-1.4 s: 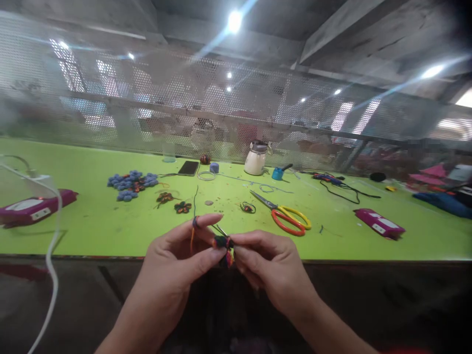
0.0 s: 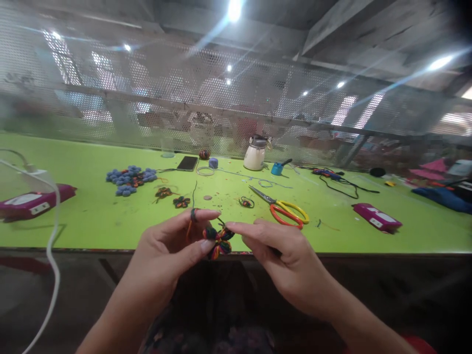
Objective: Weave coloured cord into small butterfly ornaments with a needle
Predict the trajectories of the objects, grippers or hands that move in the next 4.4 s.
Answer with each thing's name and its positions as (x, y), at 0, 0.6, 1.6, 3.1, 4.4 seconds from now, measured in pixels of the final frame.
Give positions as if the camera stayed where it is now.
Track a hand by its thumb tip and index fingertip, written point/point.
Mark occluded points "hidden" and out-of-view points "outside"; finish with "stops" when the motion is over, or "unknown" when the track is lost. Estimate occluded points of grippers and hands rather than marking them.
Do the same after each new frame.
multicoloured cord ornament with its working cord: (218, 242) (222, 245) (220, 241) (219, 246) (213, 253)
green-handled crochet needle: (247, 239) (243, 234) (242, 230) (237, 241) (252, 249)
left hand: (218, 241)/(213, 216) (223, 240)/(224, 207) (221, 236)/(218, 205) (219, 242)/(229, 220) (216, 244)/(211, 239)
right hand: (249, 242)/(225, 229) (241, 238)/(225, 225) (235, 233)/(224, 216) (265, 242)/(228, 243) (248, 253)/(221, 245)

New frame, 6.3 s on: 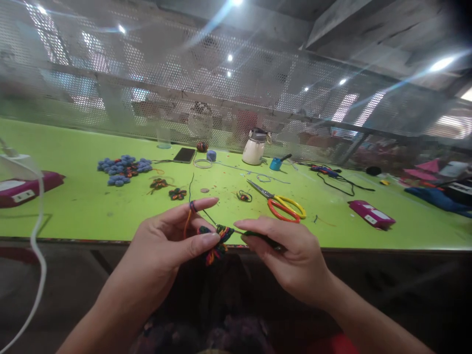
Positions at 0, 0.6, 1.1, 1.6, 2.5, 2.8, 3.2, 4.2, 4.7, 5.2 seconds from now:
multicoloured cord ornament with its working cord: (216, 243) (214, 249) (212, 245) (214, 244) (216, 242) (219, 244) (227, 243) (222, 248) (221, 247) (206, 258)
green-handled crochet needle: (253, 236) (253, 237) (252, 237) (254, 238) (235, 234) (247, 236) (253, 234) (246, 239) (257, 235) (257, 236)
left hand: (222, 233)/(214, 202) (220, 235)/(211, 208) (218, 237)/(211, 206) (220, 238)/(210, 202) (222, 235)/(215, 211) (227, 234)/(223, 207) (237, 234)/(231, 203) (231, 238)/(228, 207) (227, 240)/(225, 210) (216, 243)/(211, 230)
right hand: (248, 239)/(234, 229) (256, 241)/(244, 238) (249, 239)/(237, 236) (254, 240)/(241, 237) (234, 237)/(224, 230) (241, 241)/(222, 227) (247, 239)/(228, 227) (241, 241)/(232, 227) (254, 238)/(240, 222) (256, 240)/(238, 218)

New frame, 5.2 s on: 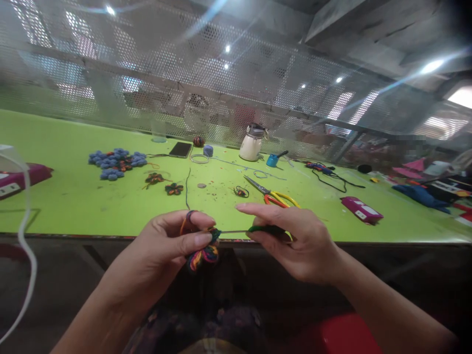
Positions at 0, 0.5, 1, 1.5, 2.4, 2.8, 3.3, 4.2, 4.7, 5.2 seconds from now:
multicoloured cord ornament with its working cord: (204, 252) (209, 254) (210, 245) (215, 237) (212, 238) (212, 244) (214, 244) (200, 248) (217, 225) (223, 219)
green-handled crochet needle: (255, 230) (251, 234) (240, 235) (228, 226) (232, 226) (230, 220) (241, 229) (250, 233) (239, 217) (247, 210)
left hand: (215, 237)/(209, 224) (217, 240)/(207, 246) (225, 237)/(215, 173) (226, 228)/(200, 175) (222, 229)/(224, 182) (222, 227)/(216, 182) (225, 234)/(234, 218) (203, 234)/(204, 217) (229, 225)/(226, 174) (234, 223)/(227, 177)
right hand: (254, 234)/(237, 213) (246, 240)/(234, 220) (235, 241)/(225, 232) (229, 228)/(222, 221) (229, 228)/(226, 227) (230, 227)/(224, 220) (241, 235)/(236, 230) (245, 238)/(238, 233) (237, 214)/(232, 213) (234, 202)/(239, 209)

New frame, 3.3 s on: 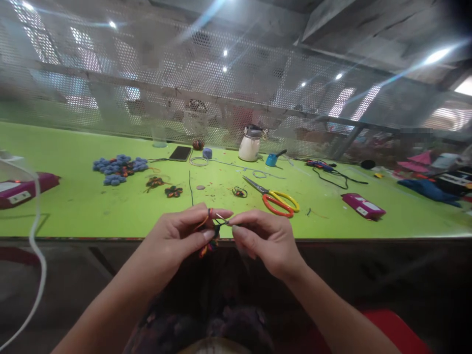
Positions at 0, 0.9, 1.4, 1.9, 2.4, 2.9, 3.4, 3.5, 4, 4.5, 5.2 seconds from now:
multicoloured cord ornament with its working cord: (209, 242) (192, 244) (213, 224) (217, 218) (214, 218) (219, 226) (213, 228) (210, 223) (210, 221) (214, 231) (211, 234)
green-handled crochet needle: (235, 226) (242, 230) (233, 216) (240, 208) (236, 210) (234, 219) (234, 222) (234, 222) (235, 215) (235, 225) (232, 222)
left hand: (219, 231)/(228, 216) (194, 231)/(196, 216) (224, 223)/(221, 175) (228, 221)/(221, 178) (225, 224)/(217, 182) (225, 228)/(218, 187) (220, 228)/(213, 193) (216, 224)/(209, 192) (216, 224)/(212, 192) (224, 234)/(203, 179) (225, 221)/(200, 182)
right hand: (234, 232)/(229, 228) (238, 235)/(231, 230) (231, 213)/(227, 212) (227, 201)/(233, 207) (227, 203)/(230, 213) (224, 210)/(228, 219) (223, 213)/(227, 223) (226, 210)/(227, 222) (228, 204)/(227, 210) (226, 224)/(215, 215) (224, 223)/(214, 216)

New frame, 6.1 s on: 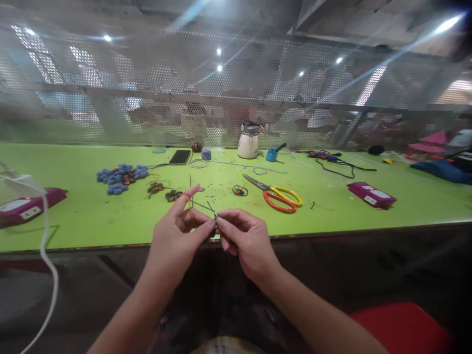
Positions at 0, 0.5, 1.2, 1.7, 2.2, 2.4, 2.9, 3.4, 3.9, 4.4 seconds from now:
multicoloured cord ornament with its working cord: (212, 232) (209, 243) (212, 240) (214, 232) (210, 235) (210, 237) (212, 237) (201, 246) (215, 241) (218, 240)
green-handled crochet needle: (221, 222) (247, 225) (236, 224) (235, 217) (240, 220) (240, 222) (231, 219) (247, 230) (232, 229) (242, 223)
left hand: (220, 223)/(200, 187) (220, 229)/(207, 188) (226, 228)/(225, 193) (223, 234)/(217, 192) (223, 216)/(218, 195) (227, 222)/(216, 191) (223, 221)/(217, 190) (215, 226)/(216, 199) (231, 236)/(223, 193) (223, 243)/(226, 208)
right hand: (217, 221)/(216, 217) (242, 227)/(233, 230) (227, 227)/(221, 224) (233, 221)/(223, 211) (232, 226)/(220, 217) (232, 227)/(219, 221) (228, 224)/(223, 215) (241, 236)/(232, 234) (227, 229)/(218, 220) (240, 229)/(229, 222)

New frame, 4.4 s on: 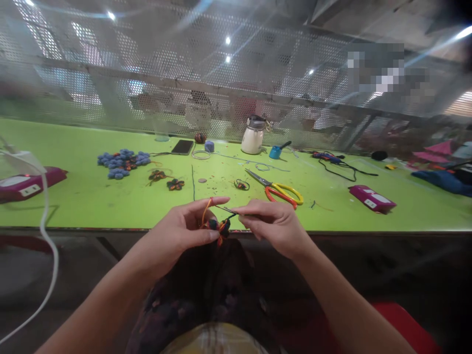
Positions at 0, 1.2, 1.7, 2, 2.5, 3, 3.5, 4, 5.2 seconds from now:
multicoloured cord ornament with its working cord: (218, 230) (218, 239) (222, 245) (223, 247) (225, 247) (224, 232) (224, 219) (225, 227) (222, 238)
green-handled crochet needle: (244, 215) (246, 228) (239, 238) (245, 237) (257, 232) (252, 225) (234, 220) (249, 225) (256, 231)
left hand: (224, 233)/(229, 200) (226, 234)/(227, 208) (227, 242)/(234, 217) (228, 244)/(237, 221) (229, 246)/(237, 222) (227, 231)/(236, 215) (221, 227)/(219, 188) (224, 228)/(213, 189) (224, 231)/(218, 221)
right hand: (241, 221)/(231, 214) (235, 232)/(222, 232) (253, 236)/(234, 243) (261, 238)/(246, 247) (255, 244)/(250, 248) (254, 233)/(245, 236) (230, 222)/(222, 212) (244, 229)/(234, 213) (245, 236)/(239, 236)

